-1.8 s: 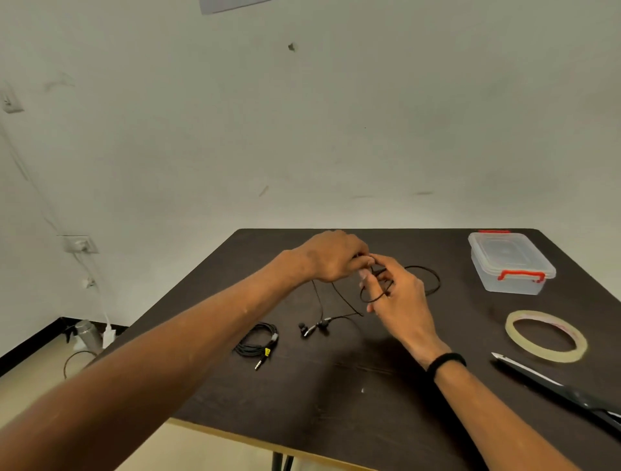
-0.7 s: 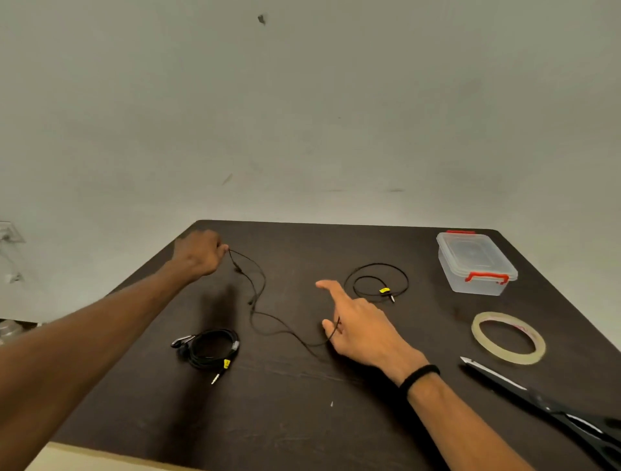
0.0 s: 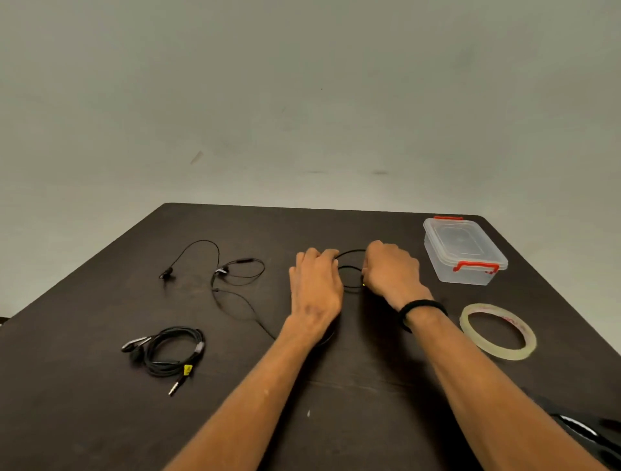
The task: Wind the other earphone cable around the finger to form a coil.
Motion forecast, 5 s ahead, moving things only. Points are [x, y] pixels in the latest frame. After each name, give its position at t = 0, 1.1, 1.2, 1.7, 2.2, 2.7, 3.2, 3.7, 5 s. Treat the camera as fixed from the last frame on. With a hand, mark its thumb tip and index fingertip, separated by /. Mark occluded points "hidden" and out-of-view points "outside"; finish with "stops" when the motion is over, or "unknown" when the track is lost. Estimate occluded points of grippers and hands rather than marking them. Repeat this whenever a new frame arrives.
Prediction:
black wired earphones: [267, 330] [270, 332] [271, 332] [266, 328] [274, 334] [272, 335] [265, 325] [272, 298] [289, 271]
left hand: [334, 260]/[335, 251] [335, 249]/[336, 250] [333, 242]/[335, 237] [333, 244]/[348, 226] [354, 256]/[374, 237] [388, 269]/[367, 285] [363, 235]/[340, 269] [348, 222]/[325, 262] [382, 251]/[350, 281]
right hand: [372, 269]/[372, 262] [350, 255]/[355, 257] [345, 232]/[352, 235] [360, 254]/[350, 262] [377, 234]/[375, 244] [432, 218]/[411, 211] [381, 225]/[339, 272] [362, 234]/[347, 292] [440, 214]/[380, 224]

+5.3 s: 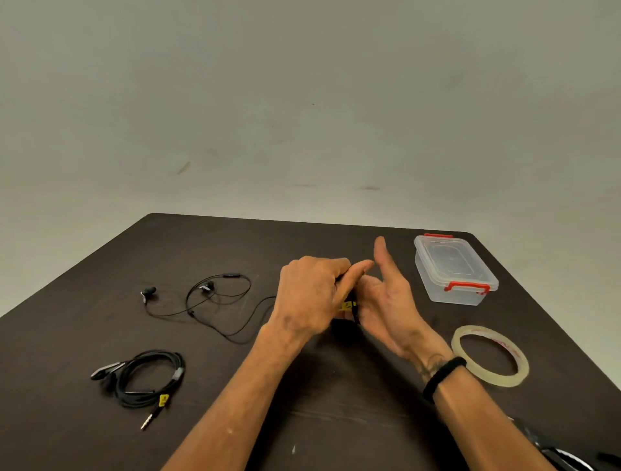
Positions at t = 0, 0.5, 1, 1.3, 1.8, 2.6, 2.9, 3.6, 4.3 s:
black wired earphones: [269, 299] [264, 299] [280, 310] [288, 300] [270, 281] [362, 276] [376, 273] [362, 283] [337, 321]
left hand: [368, 262]/[338, 288] [347, 247]/[314, 284] [345, 281]/[344, 305] [365, 284]/[339, 311] [354, 255]/[333, 290] [353, 268]/[340, 292] [350, 277]/[341, 303] [354, 257]/[343, 288] [345, 259]/[333, 269]
right hand: [372, 240]/[320, 299] [366, 242]/[329, 319] [431, 224]/[363, 250] [450, 231]/[385, 240] [370, 242]/[317, 300] [401, 227]/[352, 278] [448, 229]/[374, 244] [394, 237]/[332, 276] [347, 251]/[305, 294]

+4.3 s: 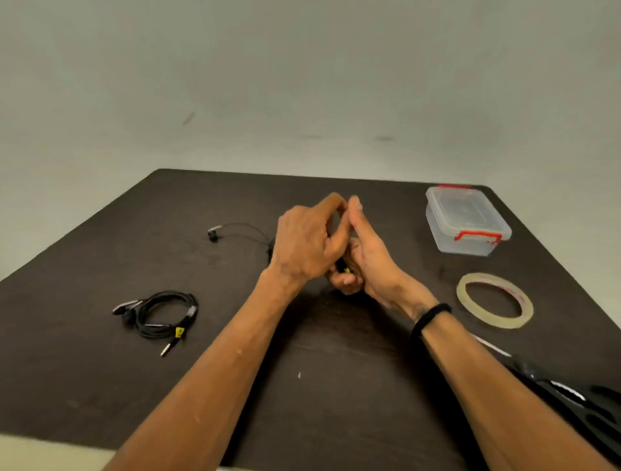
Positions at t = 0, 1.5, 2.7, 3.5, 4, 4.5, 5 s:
black wired earphones: [343, 266] [416, 221] [335, 240] [376, 232] [373, 235] [376, 233] [373, 241]
left hand: [352, 204]/[340, 216] [385, 239]/[346, 261] [317, 183]/[320, 231] [363, 236]/[375, 232] [365, 233]/[377, 227] [371, 229]/[377, 239] [366, 231]/[377, 241]
right hand: [354, 195]/[311, 240] [480, 188]/[409, 197] [353, 196]/[368, 251] [388, 206]/[416, 233] [387, 209]/[415, 235] [389, 205]/[412, 240] [377, 199]/[382, 232]

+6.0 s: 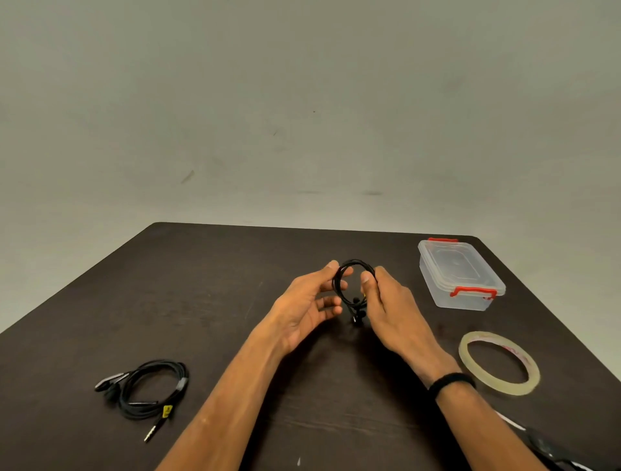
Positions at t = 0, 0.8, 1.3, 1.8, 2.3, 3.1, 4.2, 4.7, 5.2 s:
black wired earphones: [354, 287] [362, 285] [367, 285] [357, 287] [358, 284] [339, 281] [371, 280] [357, 283] [355, 280]
left hand: [340, 265]/[354, 273] [361, 295]/[367, 289] [360, 286]/[375, 291] [346, 271]/[349, 283] [363, 292]/[355, 289] [332, 284]/[338, 303] [353, 291]/[353, 274] [329, 278]/[327, 271] [349, 280]/[351, 277]
right hand: [366, 273]/[368, 295] [372, 276]/[374, 296] [375, 287]/[383, 295] [369, 278]/[372, 299] [371, 271]/[373, 284] [344, 283]/[349, 293] [389, 264]/[376, 288] [372, 276]/[372, 291] [372, 272]/[363, 295]

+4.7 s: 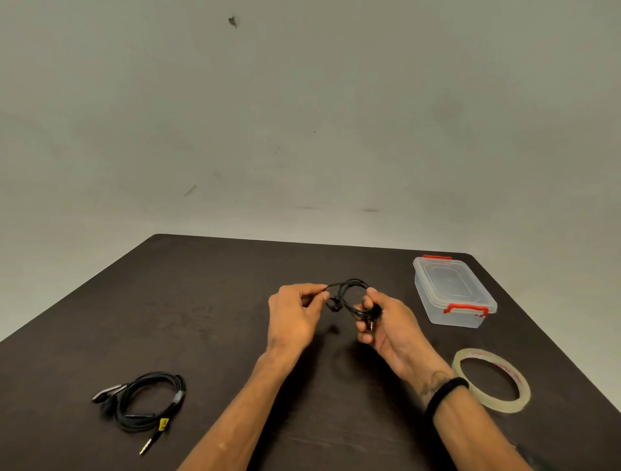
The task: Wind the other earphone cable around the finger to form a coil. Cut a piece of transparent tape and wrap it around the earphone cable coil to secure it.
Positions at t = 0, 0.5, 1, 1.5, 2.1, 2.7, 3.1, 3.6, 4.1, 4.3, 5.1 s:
black wired earphones: [353, 298] [351, 296] [356, 302] [368, 289] [353, 295] [284, 381] stops
black-handled scissors: [532, 458] [532, 458] [532, 458] [532, 458] [532, 458] [532, 458] [532, 458] outside outside outside [552, 407]
left hand: [325, 293]/[324, 286] [345, 295]/[347, 293] [346, 291]/[357, 303] [340, 297]/[345, 295] [334, 296]/[344, 293] [270, 350]/[283, 348] [280, 348]/[312, 325] [464, 393]/[446, 372] [467, 379]/[457, 373] [460, 373]/[455, 373] [468, 384]/[462, 388]
right hand: [368, 291]/[367, 307] [367, 287]/[359, 310] [371, 284]/[361, 308] [391, 272]/[379, 296] [369, 287]/[355, 305] [348, 323]/[342, 388] [481, 371]/[497, 422] outside outside/[600, 470] outside/[596, 464] [518, 425]/[526, 383]

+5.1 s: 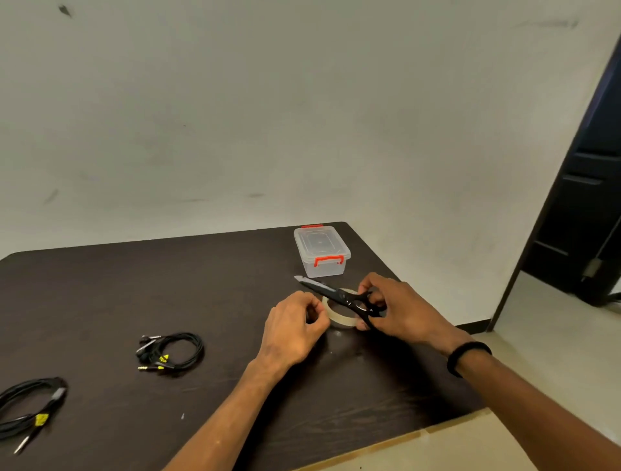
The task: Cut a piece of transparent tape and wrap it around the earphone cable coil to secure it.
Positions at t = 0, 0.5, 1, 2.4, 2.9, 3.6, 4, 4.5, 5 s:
black-handled scissors: [349, 300] [384, 300] [408, 285] [365, 323] [368, 360] [365, 400] stops
roll of transparent tape: [344, 309] [369, 310] stops
small piece of transparent tape: hidden hidden hidden hidden hidden [267, 334] [243, 348] [198, 346] [175, 344]
left hand: [326, 312]/[322, 316] [319, 310]/[317, 311] [320, 313]/[319, 311] [321, 313]/[327, 312] [302, 300]/[310, 296] [265, 344]/[270, 327] [234, 357]/[240, 334] [163, 360]/[162, 351] [178, 367]/[179, 347]
right hand: [359, 329]/[361, 299] [391, 326]/[388, 301] [406, 296]/[409, 298] [367, 316]/[364, 352] [349, 366]/[372, 371] [273, 335]/[271, 331] [247, 354]/[257, 328] [200, 345]/[214, 319] [183, 343]/[168, 312]

